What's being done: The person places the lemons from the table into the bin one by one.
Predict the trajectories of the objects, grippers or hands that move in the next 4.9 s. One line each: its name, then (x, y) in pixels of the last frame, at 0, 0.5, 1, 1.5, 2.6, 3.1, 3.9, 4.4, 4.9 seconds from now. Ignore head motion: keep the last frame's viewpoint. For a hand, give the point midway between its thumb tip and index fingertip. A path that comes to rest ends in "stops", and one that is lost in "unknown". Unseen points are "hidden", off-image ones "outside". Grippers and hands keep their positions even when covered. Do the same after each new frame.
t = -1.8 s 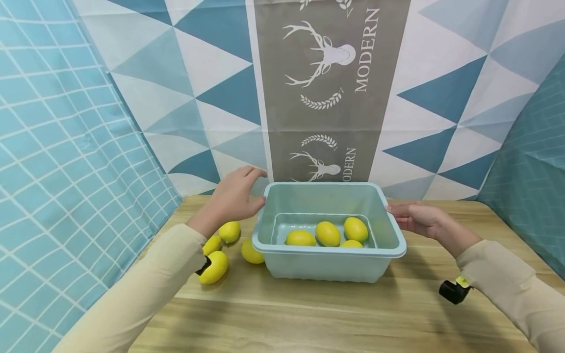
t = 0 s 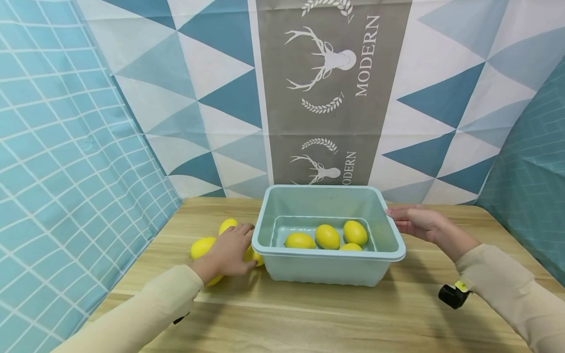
yellow lemon: (255, 257) (256, 256) (257, 257) (257, 258) (247, 246) (245, 238) (240, 228) (241, 225) (242, 215)
left hand: (253, 248) (257, 252) (255, 258) (255, 257) (245, 249) (241, 242) (235, 234) (234, 232) (236, 222)

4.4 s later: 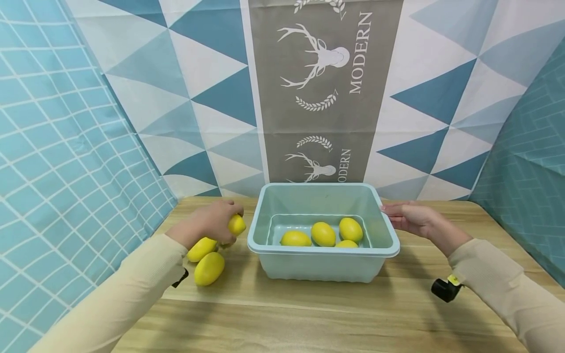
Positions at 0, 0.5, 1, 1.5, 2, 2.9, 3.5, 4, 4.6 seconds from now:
yellow lemon: (236, 225) (236, 214) (252, 205) (271, 199) (283, 200) (304, 199) (298, 214) (303, 226) (303, 226)
left hand: (229, 231) (231, 221) (246, 211) (264, 204) (276, 205) (298, 204) (299, 204) (276, 193) (235, 207)

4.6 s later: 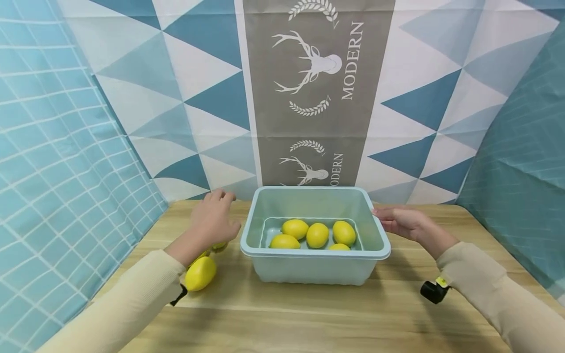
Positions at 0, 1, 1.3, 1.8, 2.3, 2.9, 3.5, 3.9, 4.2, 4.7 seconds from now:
yellow lemon: (200, 274) (212, 269) (211, 267) (215, 268) (219, 268) (225, 267) (225, 256) (225, 243) (228, 240) (227, 228)
left hand: (229, 210) (203, 260) (203, 267) (207, 270) (213, 271) (219, 270) (220, 259) (220, 247) (222, 242) (222, 230)

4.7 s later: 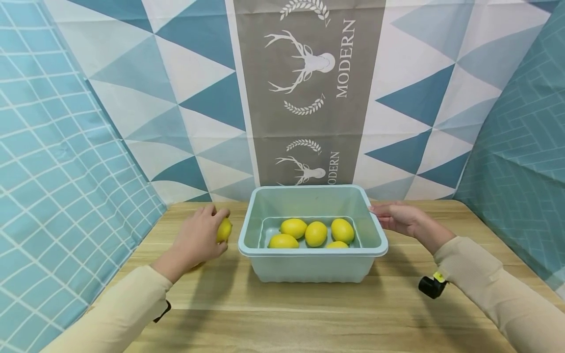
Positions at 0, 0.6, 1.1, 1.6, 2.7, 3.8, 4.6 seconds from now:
yellow lemon: (223, 229) (226, 216) (232, 208) (244, 204) (283, 187) (277, 221) (276, 229)
left hand: (219, 231) (222, 217) (229, 208) (242, 206) (280, 192) (285, 201) (238, 195)

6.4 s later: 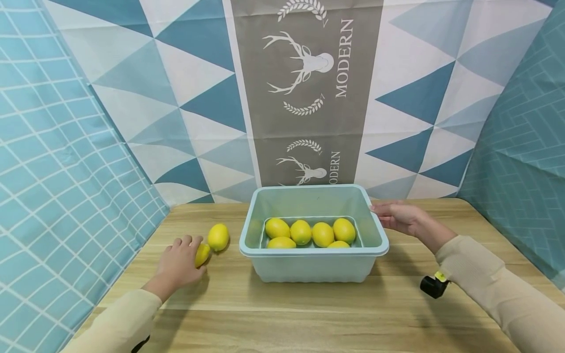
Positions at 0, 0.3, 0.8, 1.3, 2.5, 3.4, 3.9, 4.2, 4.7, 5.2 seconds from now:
yellow lemon: (200, 255) (201, 254) (202, 254) (202, 253) (200, 240) (203, 231) (207, 224) (209, 218) (216, 213) (225, 211)
left hand: (195, 255) (196, 256) (195, 256) (194, 255) (194, 243) (197, 231) (201, 225) (203, 219) (211, 212) (220, 211)

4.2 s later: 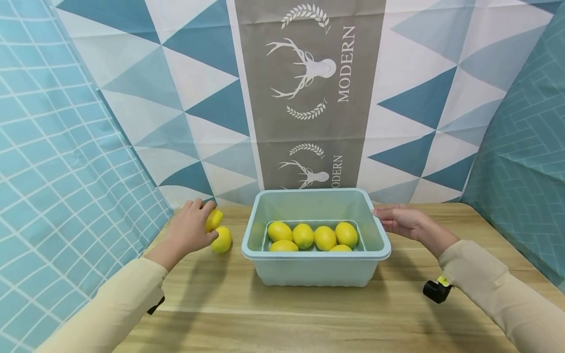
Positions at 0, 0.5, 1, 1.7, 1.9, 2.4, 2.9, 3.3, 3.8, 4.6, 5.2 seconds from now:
yellow lemon: (213, 220) (220, 215) (229, 213) (239, 211) (241, 212) (249, 209) (258, 203) (269, 198) (284, 197) (288, 215) (291, 231)
left hand: (207, 221) (215, 214) (224, 213) (233, 215) (237, 215) (244, 213) (253, 205) (265, 201) (279, 200) (288, 212) (258, 196)

